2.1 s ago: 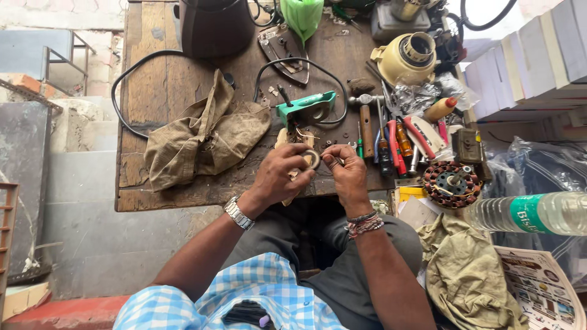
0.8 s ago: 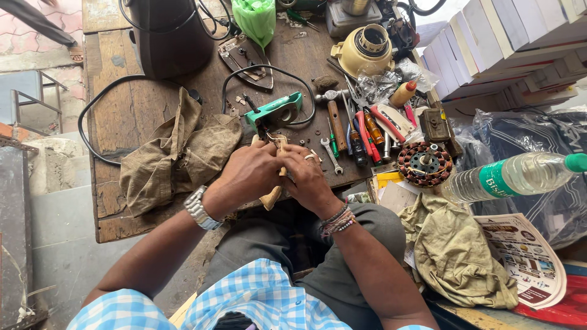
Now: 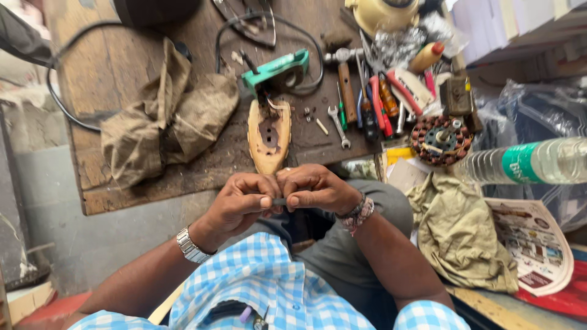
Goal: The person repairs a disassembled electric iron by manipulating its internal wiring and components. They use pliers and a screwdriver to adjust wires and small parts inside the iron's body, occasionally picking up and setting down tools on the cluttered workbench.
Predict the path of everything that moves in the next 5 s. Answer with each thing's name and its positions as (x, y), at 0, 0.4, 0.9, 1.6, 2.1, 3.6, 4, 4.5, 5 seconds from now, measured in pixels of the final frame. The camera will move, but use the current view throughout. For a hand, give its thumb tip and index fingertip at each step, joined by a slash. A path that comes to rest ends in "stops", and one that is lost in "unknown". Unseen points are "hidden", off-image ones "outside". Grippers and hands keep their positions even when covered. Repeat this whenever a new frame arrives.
green plastic iron handle: (275, 72) (275, 72) (275, 72) (265, 72) (261, 74) (259, 73) (270, 79) stops
cream iron body with wires: (269, 136) (269, 136) (269, 136) (269, 136) (275, 148) (274, 153) stops
strip of black tape: (279, 202) hidden hidden (305, 85) (298, 90) (288, 91) (283, 100) (286, 104) (279, 103)
left hand: (267, 203)/(270, 206) (234, 197)/(233, 201) (242, 132)/(229, 94) (265, 111)/(257, 74) (261, 115)/(263, 113) (264, 112)/(241, 83) (273, 121)/(251, 91) stops
right hand: (290, 205)/(295, 210) (334, 180)/(331, 193) (284, 125)/(300, 83) (293, 110)/(304, 85) (283, 114)/(296, 85) (282, 99)/(292, 84) (278, 106)/(287, 91) (280, 112)/(289, 97) (276, 115)/(286, 92)

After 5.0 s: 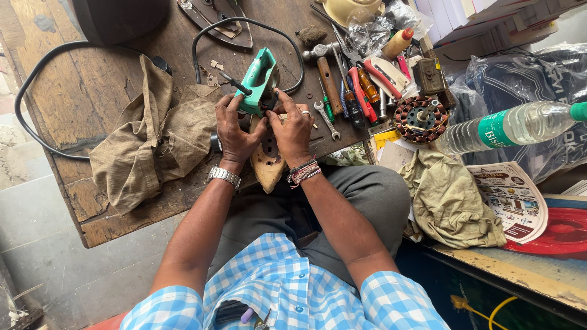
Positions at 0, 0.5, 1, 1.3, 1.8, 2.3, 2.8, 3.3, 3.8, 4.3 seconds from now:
right hand: (268, 114)/(275, 91) (270, 113)/(277, 111) (268, 110)/(274, 106) (273, 106)/(280, 105) (271, 115)/(277, 115) (268, 113)/(273, 111) (275, 117)/(274, 103) (273, 117)/(270, 107) (273, 106)/(281, 96) (271, 112)/(279, 109)

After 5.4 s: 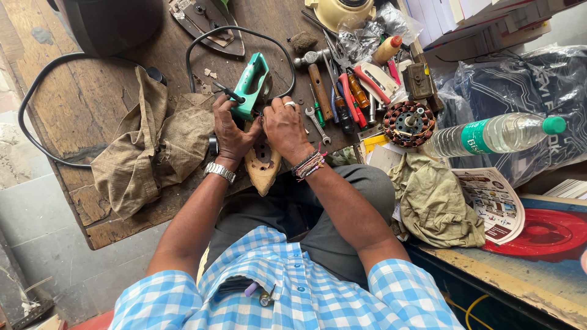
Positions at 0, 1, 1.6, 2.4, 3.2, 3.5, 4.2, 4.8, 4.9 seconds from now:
left hand: (259, 119)/(235, 101) (259, 120)/(235, 101) (260, 126)/(257, 120) (261, 125)/(259, 123) (259, 107)/(260, 99) (256, 118)/(255, 113) (260, 121)/(259, 117) stops
right hand: (266, 118)/(271, 118) (277, 123)/(271, 111) (272, 110)/(270, 106) (282, 114)/(276, 106) (264, 116)/(269, 106) (265, 117)/(263, 112) (269, 116)/(268, 112) (264, 118)/(260, 107) (266, 116)/(264, 106)

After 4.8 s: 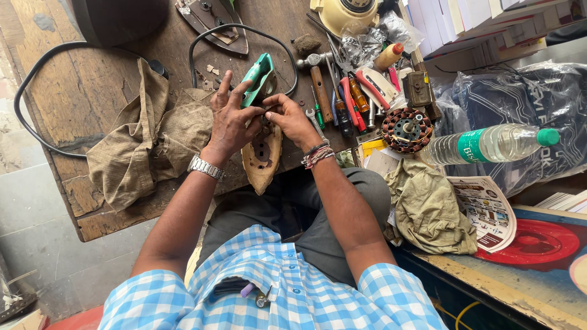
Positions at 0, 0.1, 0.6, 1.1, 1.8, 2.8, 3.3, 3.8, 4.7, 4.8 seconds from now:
roll of black electrical tape: (209, 151) (209, 151) (209, 151) (209, 151) (209, 151) (209, 151) (209, 151) (209, 151) (272, 152) (277, 150)
left hand: (259, 122)/(261, 115) (258, 123)/(261, 115) (262, 121)/(262, 115) (263, 119)/(260, 116) (262, 118)/(261, 114) (261, 118)/(261, 115) (260, 117)/(260, 116) (202, 139)/(194, 124) (264, 156)/(260, 132) (266, 154)/(265, 130)
right hand: (266, 115)/(263, 104) (268, 113)/(266, 103) (266, 119)/(264, 105) (267, 115)/(272, 113) (269, 122)/(272, 108) (273, 121)/(275, 107) (270, 118)/(268, 109) (275, 115)/(282, 98) (272, 149)/(270, 141) (274, 149)/(271, 141)

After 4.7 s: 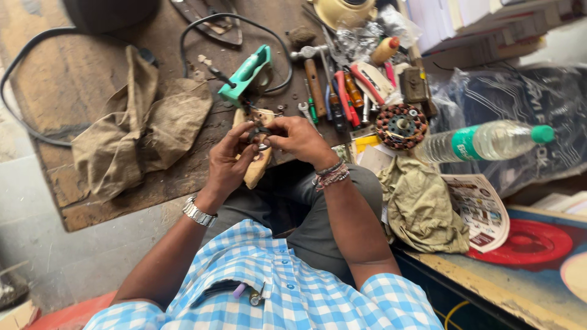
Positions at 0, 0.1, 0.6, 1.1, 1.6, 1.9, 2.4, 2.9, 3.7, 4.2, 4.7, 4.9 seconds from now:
roll of black electrical tape: (260, 139) (261, 138) (257, 140) (247, 145) (290, 122) (315, 108) (354, 87) stops
small white insulating sleeve: hidden hidden hidden (299, 123) (299, 123) (299, 123) (294, 124) (285, 108) (281, 113) (279, 114) stops
left hand: (257, 148)/(253, 124) (259, 146)/(258, 122) (252, 147)/(246, 128) (250, 155)/(235, 119) (255, 149)/(230, 106) (244, 141)/(241, 129) (259, 121)/(261, 108) (263, 116)/(269, 111) stops
right hand: (266, 141)/(264, 134) (267, 141)/(264, 134) (260, 151)/(262, 144) (252, 153)/(249, 130) (288, 114)/(290, 99) (342, 88)/(349, 76) (299, 122)/(300, 120) (289, 112)/(289, 105) (286, 114)/(286, 110) (283, 116)/(283, 110) (282, 116)/(283, 107) (275, 115)/(283, 115)

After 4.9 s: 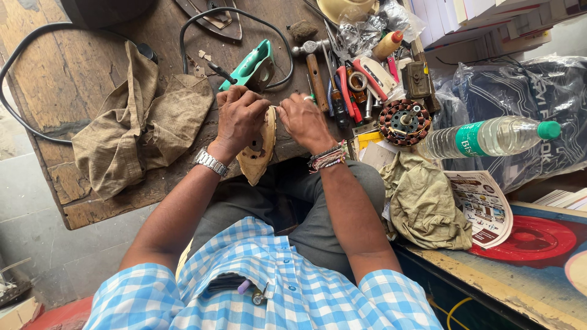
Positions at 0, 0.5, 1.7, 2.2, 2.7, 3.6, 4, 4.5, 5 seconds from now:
right hand: (276, 109)/(284, 110) (279, 107)/(284, 104) (285, 110)/(293, 102) (278, 112)/(280, 107) (289, 108)/(286, 101) (273, 114)/(281, 112) (273, 120)/(282, 107) (291, 114)/(292, 112) (286, 117)/(295, 107)

